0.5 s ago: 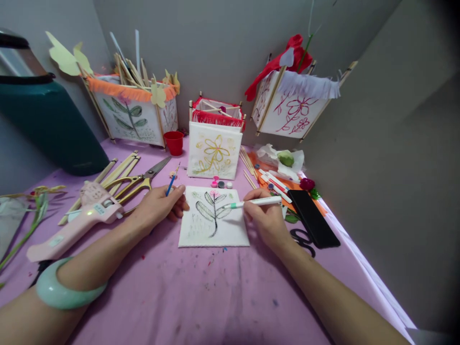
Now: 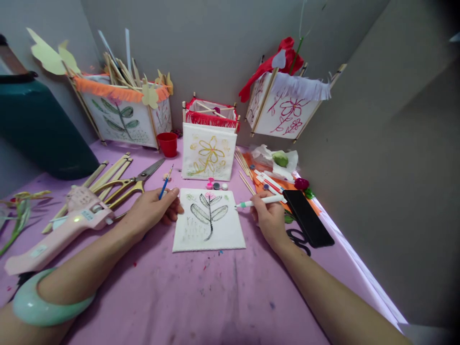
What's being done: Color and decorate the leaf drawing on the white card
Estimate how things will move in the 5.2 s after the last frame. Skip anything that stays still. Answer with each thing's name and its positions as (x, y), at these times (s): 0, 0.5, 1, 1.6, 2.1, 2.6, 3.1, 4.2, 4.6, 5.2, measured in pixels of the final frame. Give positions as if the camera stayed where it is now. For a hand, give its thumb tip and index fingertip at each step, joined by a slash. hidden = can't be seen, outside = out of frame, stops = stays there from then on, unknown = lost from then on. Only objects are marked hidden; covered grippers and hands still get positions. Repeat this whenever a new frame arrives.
white marker with green tip: (260, 201) (257, 200) (258, 199) (256, 204) (254, 203) (253, 205) (252, 205) (251, 210) (250, 209) (255, 206)
right hand: (253, 195)/(254, 203) (252, 194)/(252, 202) (253, 193)/(252, 199) (248, 199)/(248, 207) (247, 200)/(246, 207) (247, 201)/(247, 209) (245, 202)/(246, 210) (243, 206)/(244, 215) (243, 206)/(243, 214) (248, 203)/(249, 211)

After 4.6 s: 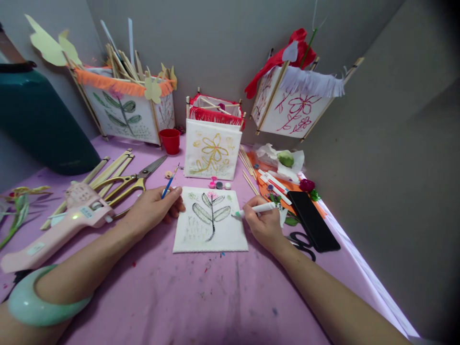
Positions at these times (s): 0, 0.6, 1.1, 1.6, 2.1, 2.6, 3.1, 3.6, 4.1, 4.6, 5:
right hand: (246, 207)/(247, 215) (252, 204)/(253, 213) (253, 205)/(254, 214) (253, 207)/(254, 217) (247, 210)/(248, 219) (246, 210)/(248, 219) (247, 209)/(247, 217) (244, 211)/(246, 220) (245, 211)/(246, 218) (243, 213)/(243, 219) (241, 216)/(243, 223)

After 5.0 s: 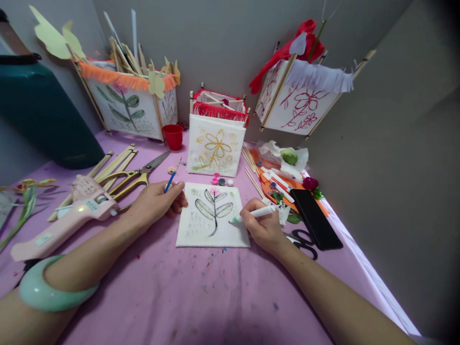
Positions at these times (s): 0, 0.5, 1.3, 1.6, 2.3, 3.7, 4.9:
white marker with green tip: (254, 215) (255, 213) (255, 213) (254, 215) (259, 214) (264, 213) (260, 214)
right hand: (243, 212)/(245, 219) (246, 210)/(246, 216) (245, 210)/(245, 217) (243, 213)/(245, 219) (249, 210)/(251, 218) (255, 209)/(258, 218) (251, 210)/(254, 219)

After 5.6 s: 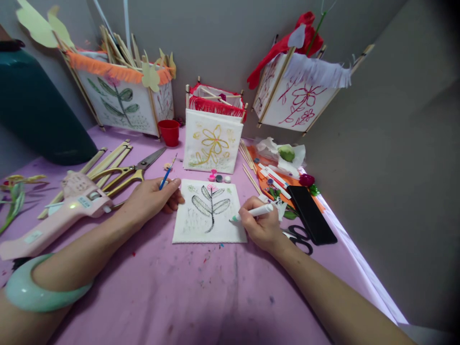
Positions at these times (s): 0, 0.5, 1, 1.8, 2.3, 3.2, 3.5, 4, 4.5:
white marker with green tip: (252, 214) (256, 214) (253, 215) (250, 214) (246, 215) (245, 217) (247, 213) (250, 212) (241, 214)
right hand: (242, 211)/(246, 219) (246, 210)/(248, 219) (243, 213)/(247, 220) (239, 213)/(242, 220) (236, 214)/(237, 219) (235, 214)/(238, 223) (238, 210)/(239, 217) (238, 209)/(239, 216) (233, 213)/(234, 219)

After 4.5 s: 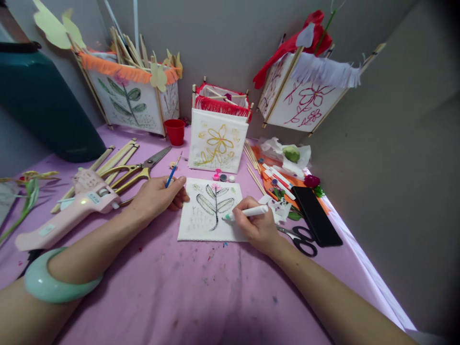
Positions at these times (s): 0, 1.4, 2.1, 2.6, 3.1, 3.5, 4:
white marker with green tip: (246, 214) (255, 215) (254, 215) (257, 216) (251, 221) (245, 223) (250, 219)
right hand: (237, 212)/(238, 218) (243, 213)/(246, 222) (243, 211)/(246, 220) (245, 213)/(248, 222) (241, 219)/(242, 228) (235, 222)/(238, 229) (239, 218)/(241, 225)

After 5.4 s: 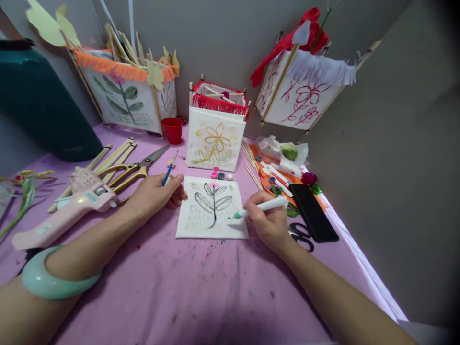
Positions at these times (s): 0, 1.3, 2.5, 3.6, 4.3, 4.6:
white marker with green tip: (259, 208) (259, 216) (265, 219) stops
right hand: (248, 205)/(249, 214) (249, 215)/(253, 223) (253, 214)/(256, 224) stops

